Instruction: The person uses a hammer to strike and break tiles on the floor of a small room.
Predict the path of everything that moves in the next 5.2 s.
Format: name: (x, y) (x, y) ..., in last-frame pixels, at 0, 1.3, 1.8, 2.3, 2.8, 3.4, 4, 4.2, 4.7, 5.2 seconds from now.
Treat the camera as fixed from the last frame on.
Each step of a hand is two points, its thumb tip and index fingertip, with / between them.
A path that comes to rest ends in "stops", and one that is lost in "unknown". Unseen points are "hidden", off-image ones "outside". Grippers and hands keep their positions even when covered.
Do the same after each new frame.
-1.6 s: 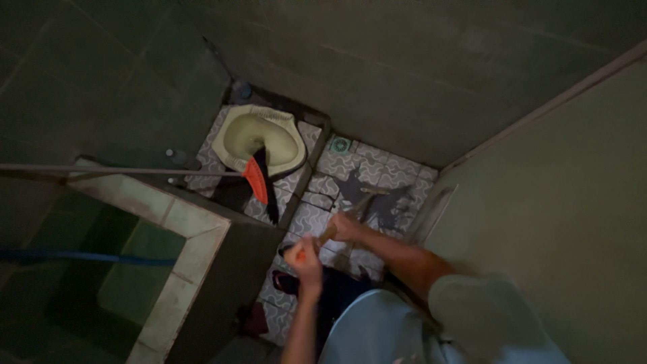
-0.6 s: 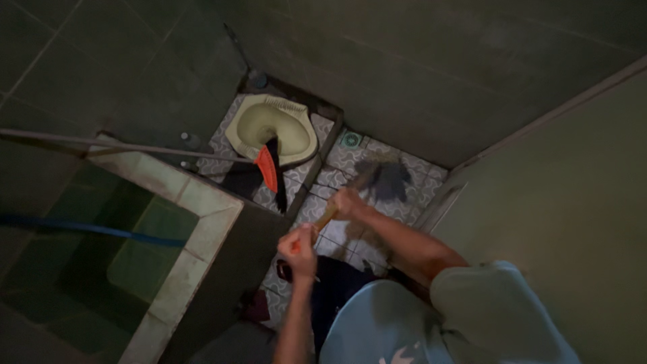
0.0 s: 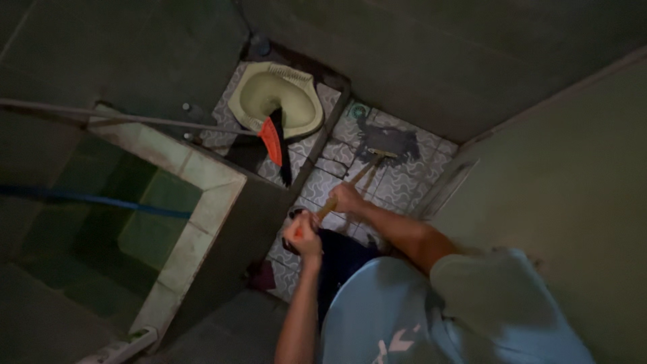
left hand: (308, 213)/(317, 222) (326, 207)/(329, 217) (337, 216)/(339, 223) (341, 233)/(335, 247) (321, 218)/(323, 229) (338, 229)/(336, 237) (338, 232)/(339, 235) (351, 246)/(350, 251) (325, 221)/(323, 227) (317, 191)/(320, 194)
right hand: (329, 206)/(335, 203) (332, 204)/(341, 202) (338, 201)/(344, 199) (344, 220)/(348, 217) (332, 206)/(334, 203) (341, 202)/(340, 204) (339, 209)/(340, 208) (343, 217)/(346, 217) (330, 203)/(332, 203) (335, 192)/(331, 184)

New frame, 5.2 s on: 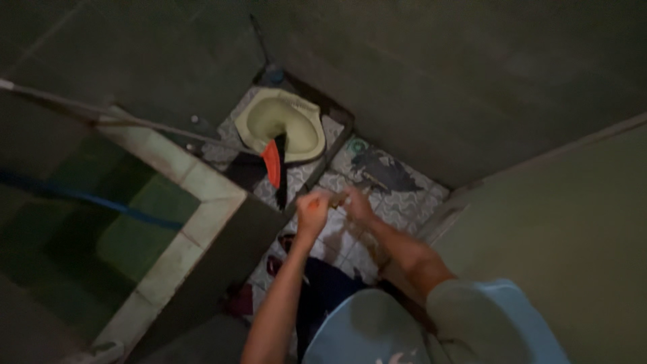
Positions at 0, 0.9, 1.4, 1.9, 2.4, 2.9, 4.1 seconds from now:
mop with gray head and yellowish handle: (361, 186) (398, 184) (410, 181) (377, 164) (402, 191) (371, 169) (393, 189)
left hand: (324, 195)/(326, 199) (345, 200)/(342, 213) (361, 189)/(359, 201) (351, 193)/(345, 206) (331, 197)/(335, 209) (330, 214)/(329, 225) (339, 214)/(340, 225)
right hand: (338, 202)/(336, 193) (363, 207)/(363, 205) (373, 201)/(373, 197) (347, 190)/(351, 187) (356, 204)/(360, 201) (344, 201)/(345, 193) (359, 212)/(363, 207)

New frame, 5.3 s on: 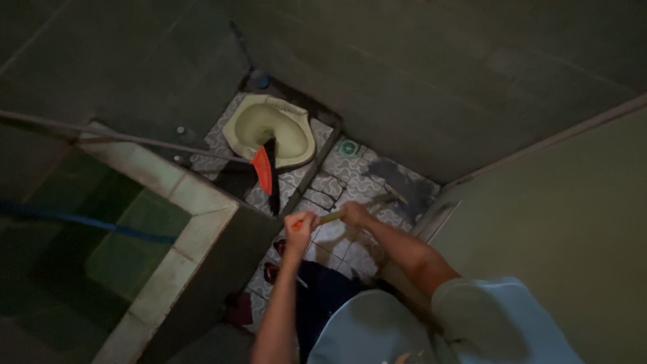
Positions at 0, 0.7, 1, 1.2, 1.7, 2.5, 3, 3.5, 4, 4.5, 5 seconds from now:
mop with gray head and yellowish handle: (377, 202) (355, 187) (372, 199) (385, 205) (376, 198) (374, 192) (387, 197) (402, 197) (372, 180) (365, 185) (372, 219)
left hand: (313, 214)/(316, 222) (335, 216)/(326, 229) (313, 205)/(314, 219) (311, 208)/(314, 223) (310, 222)/(314, 234) (327, 216)/(329, 230) (331, 221)/(334, 233) (347, 225)/(351, 234) (342, 213)/(342, 223) (325, 197)/(328, 204) (293, 218)/(297, 236)
right hand: (336, 219)/(340, 214) (329, 211)/(334, 208) (332, 213)/(335, 210) (340, 216)/(345, 213) (338, 218)/(340, 214) (340, 212)/(344, 209) (352, 218)/(353, 216) (365, 214)/(366, 207) (344, 200)/(347, 198) (335, 199)/(340, 198) (329, 228)/(331, 226)

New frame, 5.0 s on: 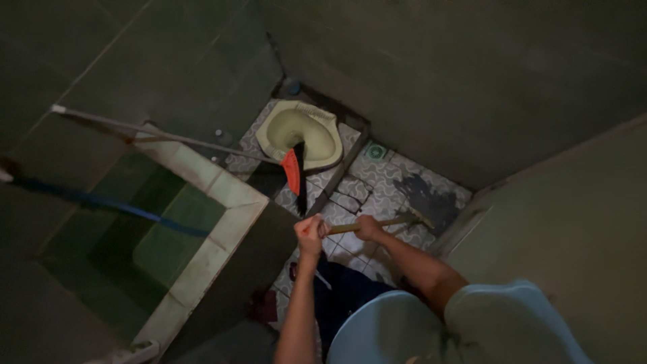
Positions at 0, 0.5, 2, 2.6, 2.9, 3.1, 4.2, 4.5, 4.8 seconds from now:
mop with gray head and yellowish handle: (396, 220) (383, 193) (403, 185) (372, 191) (369, 190) (368, 184) (390, 190) (392, 179) (397, 180)
left hand: (317, 215)/(321, 233) (344, 225)/(341, 235) (333, 197)/(337, 213) (359, 220)/(358, 231) (338, 211)/(340, 222) (339, 204)/(340, 215) (327, 202)/(335, 212) (355, 215)/(357, 219) (362, 193)/(359, 201)
right hand: (352, 229)/(355, 227) (355, 216)/(358, 216) (366, 203)/(367, 200) (349, 216)/(353, 207) (344, 208)/(346, 204) (344, 204)/(346, 199) (361, 204)/(354, 195) (368, 202)/(365, 197) (375, 199)/(373, 193)

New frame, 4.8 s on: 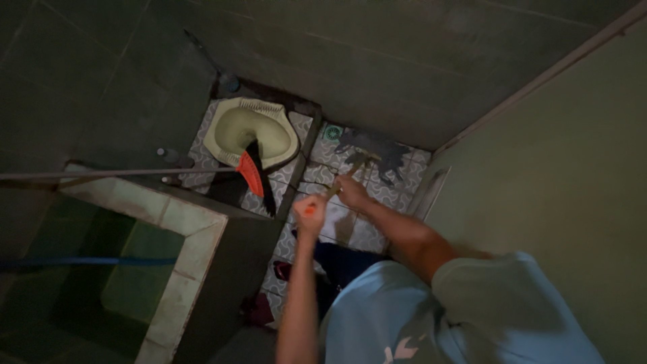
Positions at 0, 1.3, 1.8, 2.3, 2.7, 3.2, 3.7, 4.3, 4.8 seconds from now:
mop with gray head and yellowish handle: (355, 169) (360, 176) (330, 191) (359, 189) (344, 186) (349, 191) (373, 176) (361, 181) (362, 179)
left hand: (323, 195)/(322, 204) (339, 217)/(336, 228) (319, 241)/(323, 248) (299, 215)/(305, 229) (302, 221)/(311, 234) (293, 214)/(299, 228) (325, 222)/(329, 232) (329, 228)/(330, 240) (328, 224)/(331, 233)
right hand: (338, 190)/(335, 185) (350, 200)/(345, 194) (322, 216)/(317, 209) (341, 209)/(335, 206) (330, 211)/(324, 205) (329, 208)/(322, 203) (353, 205)/(347, 201) (345, 206)/(339, 203) (340, 202)/(336, 203)

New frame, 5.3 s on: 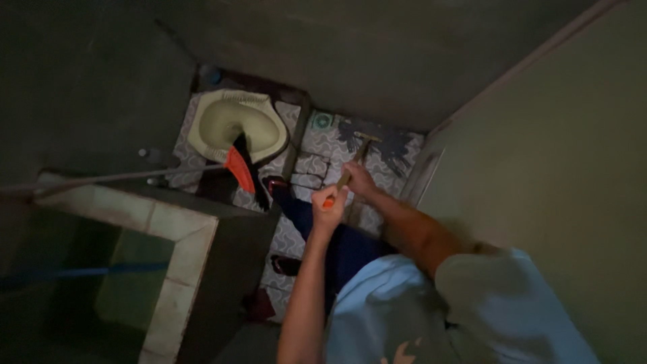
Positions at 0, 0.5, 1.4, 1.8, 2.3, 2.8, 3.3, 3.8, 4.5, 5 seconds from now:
mop with gray head and yellowish handle: (360, 154) (360, 155) (356, 162) (348, 160) (359, 187) (358, 181) (362, 164) (358, 174) stops
left hand: (345, 189)/(334, 203) (329, 202)/(328, 216) (340, 211)/(335, 225) (324, 224)/(322, 236) (349, 223)/(342, 236) (330, 224)/(328, 236) (331, 218)/(329, 228) (320, 225)/(323, 235) (326, 238)/(323, 230) (325, 249)/(321, 241)
right hand: (344, 179)/(344, 174) (340, 189)/(340, 186) (336, 194)/(343, 192) (331, 198)/(330, 196) (346, 199)/(350, 201) (334, 203)/(336, 198) (344, 195)/(338, 188) (336, 207)/(334, 201) (331, 211)/(331, 208) (333, 224)/(333, 222)

